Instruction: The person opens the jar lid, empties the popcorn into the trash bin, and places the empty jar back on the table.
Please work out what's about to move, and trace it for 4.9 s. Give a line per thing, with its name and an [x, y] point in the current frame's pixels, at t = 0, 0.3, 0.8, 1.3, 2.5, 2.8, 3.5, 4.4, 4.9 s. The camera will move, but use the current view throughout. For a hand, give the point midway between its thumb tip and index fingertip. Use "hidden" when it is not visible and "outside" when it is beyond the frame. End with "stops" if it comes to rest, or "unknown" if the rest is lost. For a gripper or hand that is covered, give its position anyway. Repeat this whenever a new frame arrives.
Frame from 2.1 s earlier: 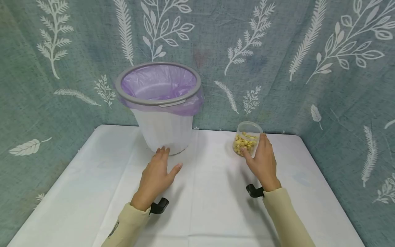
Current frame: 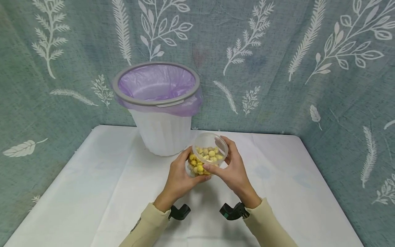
clear plastic jar: [205, 157] [206, 158] [206, 159] [207, 160] [204, 161] [204, 158] [205, 160] [208, 169] [203, 157]
clear round jar lid: [210, 148] [212, 148] [212, 149] [212, 151] [207, 148] [210, 148] [212, 151] [212, 158] [209, 147]
yellow popcorn: [203, 161] [204, 162] [205, 163] [205, 165] [203, 166] [202, 162] [204, 164] [206, 175] [202, 161]
left hand: [197, 161] [199, 163] [198, 164] [197, 166] [193, 165] [194, 163] [198, 166] [197, 172] [195, 162]

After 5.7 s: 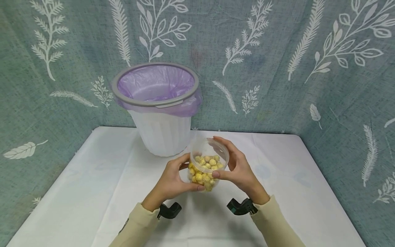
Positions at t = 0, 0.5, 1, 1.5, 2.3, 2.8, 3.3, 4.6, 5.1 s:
clear plastic jar: [207, 166] [205, 163] [204, 158] [208, 168] [203, 155] [204, 158] [208, 171] [207, 167] [205, 171]
clear round jar lid: [210, 154] [208, 151] [210, 147] [211, 156] [208, 145] [210, 148] [211, 158] [210, 153] [220, 150]
yellow popcorn: [206, 172] [203, 168] [203, 162] [206, 174] [202, 160] [203, 162] [206, 177] stops
left hand: [196, 170] [195, 166] [197, 162] [197, 171] [195, 160] [196, 163] [196, 174] stops
right hand: [205, 153] [210, 148] [207, 147] [208, 153] [208, 147] [208, 148] [209, 155] [207, 152] [215, 148]

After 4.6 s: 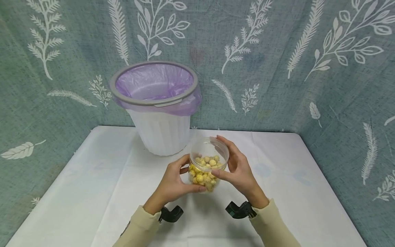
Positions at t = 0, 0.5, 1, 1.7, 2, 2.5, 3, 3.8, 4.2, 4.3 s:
clear plastic jar: [206, 166] [205, 170] [200, 171] [197, 174] [196, 174] [196, 174] [196, 175] [195, 174] stops
clear round jar lid: [209, 153] [221, 152] [242, 143] [242, 160] [241, 164] [241, 164] [235, 162] stops
yellow popcorn: [205, 172] [203, 175] [199, 175] [196, 179] [196, 179] [196, 179] [196, 179] [195, 178] stops
left hand: [196, 170] [194, 172] [189, 173] [186, 176] [185, 176] [185, 176] [185, 177] [185, 176] [182, 175] [182, 175]
right hand: [206, 152] [215, 147] [237, 141] [238, 152] [236, 156] [236, 159] [236, 147] [205, 95] [189, 79] [187, 79]

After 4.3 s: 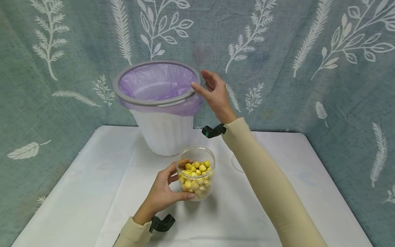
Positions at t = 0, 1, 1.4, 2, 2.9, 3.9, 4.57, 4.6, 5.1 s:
clear plastic jar: [196, 174] [153, 141] [125, 103] [119, 54] [143, 53] [150, 67] [152, 70] stops
yellow popcorn: [196, 178] [155, 147] [127, 115] [118, 65] [136, 57] [146, 67] [149, 72] stops
left hand: [185, 175] [143, 146] [115, 118] [108, 67] [127, 58] [136, 66] stops

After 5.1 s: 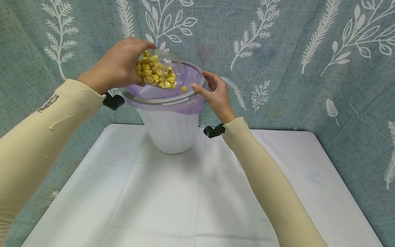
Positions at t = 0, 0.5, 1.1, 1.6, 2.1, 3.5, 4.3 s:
left hand: [143, 67] [144, 67] [146, 67] [145, 66] [145, 66] [149, 64] [150, 62]

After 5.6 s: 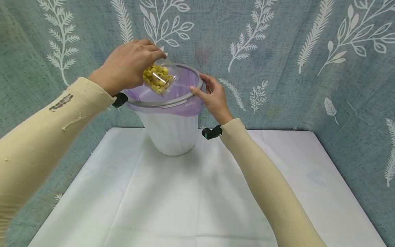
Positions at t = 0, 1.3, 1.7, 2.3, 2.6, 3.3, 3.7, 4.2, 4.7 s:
clear plastic jar: [160, 75] [164, 75] [164, 75] [163, 76] [165, 74] [164, 56] [158, 46] [156, 47] [156, 51]
yellow popcorn: [158, 78] [161, 77] [170, 90] hidden hidden hidden hidden hidden hidden
left hand: [147, 65] [151, 63] [152, 63] [150, 63] [148, 66] [147, 59] stops

